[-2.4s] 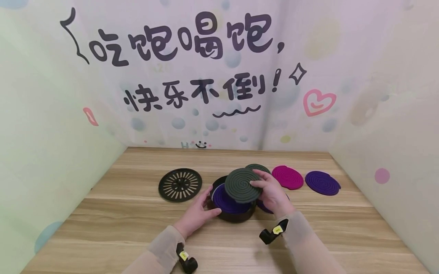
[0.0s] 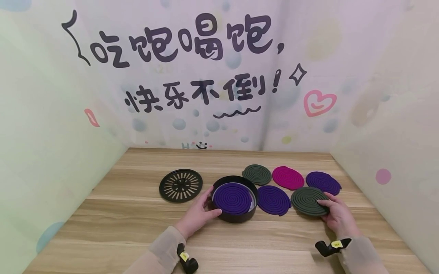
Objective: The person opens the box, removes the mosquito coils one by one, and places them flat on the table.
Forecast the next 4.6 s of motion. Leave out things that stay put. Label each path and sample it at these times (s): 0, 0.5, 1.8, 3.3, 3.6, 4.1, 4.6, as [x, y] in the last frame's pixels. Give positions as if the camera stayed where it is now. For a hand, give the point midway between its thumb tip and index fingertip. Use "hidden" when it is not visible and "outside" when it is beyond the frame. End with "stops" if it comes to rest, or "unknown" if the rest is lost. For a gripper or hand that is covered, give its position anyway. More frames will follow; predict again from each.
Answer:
right hand: [316, 194] [317, 200] [332, 198] [336, 199] [335, 199] [331, 194] [288, 177]

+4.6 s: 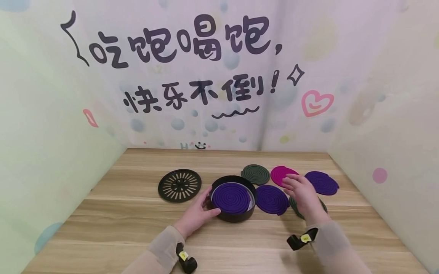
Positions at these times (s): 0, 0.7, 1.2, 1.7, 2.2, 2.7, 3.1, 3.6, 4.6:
right hand: [286, 177] [243, 177] [236, 180] [235, 182] [236, 181] [237, 179] [238, 177] [237, 179] [234, 181]

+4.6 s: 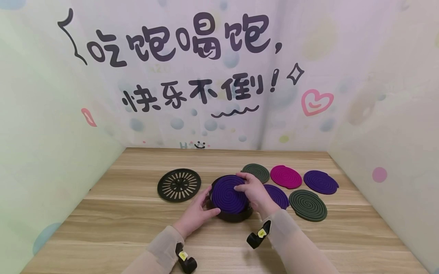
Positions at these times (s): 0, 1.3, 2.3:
purple mosquito coil: [230, 194] [236, 191] [251, 187]
right hand: [234, 181] [243, 179] [259, 177]

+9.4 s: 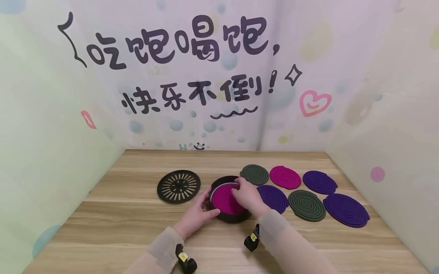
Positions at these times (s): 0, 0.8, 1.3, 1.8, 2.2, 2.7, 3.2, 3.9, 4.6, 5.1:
magenta mosquito coil: [230, 199] [230, 200] [230, 198] [230, 198] [230, 197] [230, 197] [230, 197] [229, 196] [234, 187] [253, 189]
right hand: [233, 184] [233, 186] [234, 182] [235, 180] [237, 181] [235, 182] [236, 183] [235, 183] [243, 177] [261, 179]

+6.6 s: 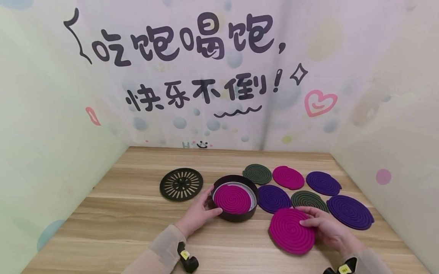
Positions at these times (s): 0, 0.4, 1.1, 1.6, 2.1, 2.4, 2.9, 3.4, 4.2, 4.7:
right hand: [296, 215] [295, 220] [297, 220] [298, 218] [299, 218] [299, 216] [275, 188] [244, 177] [236, 182] [235, 183]

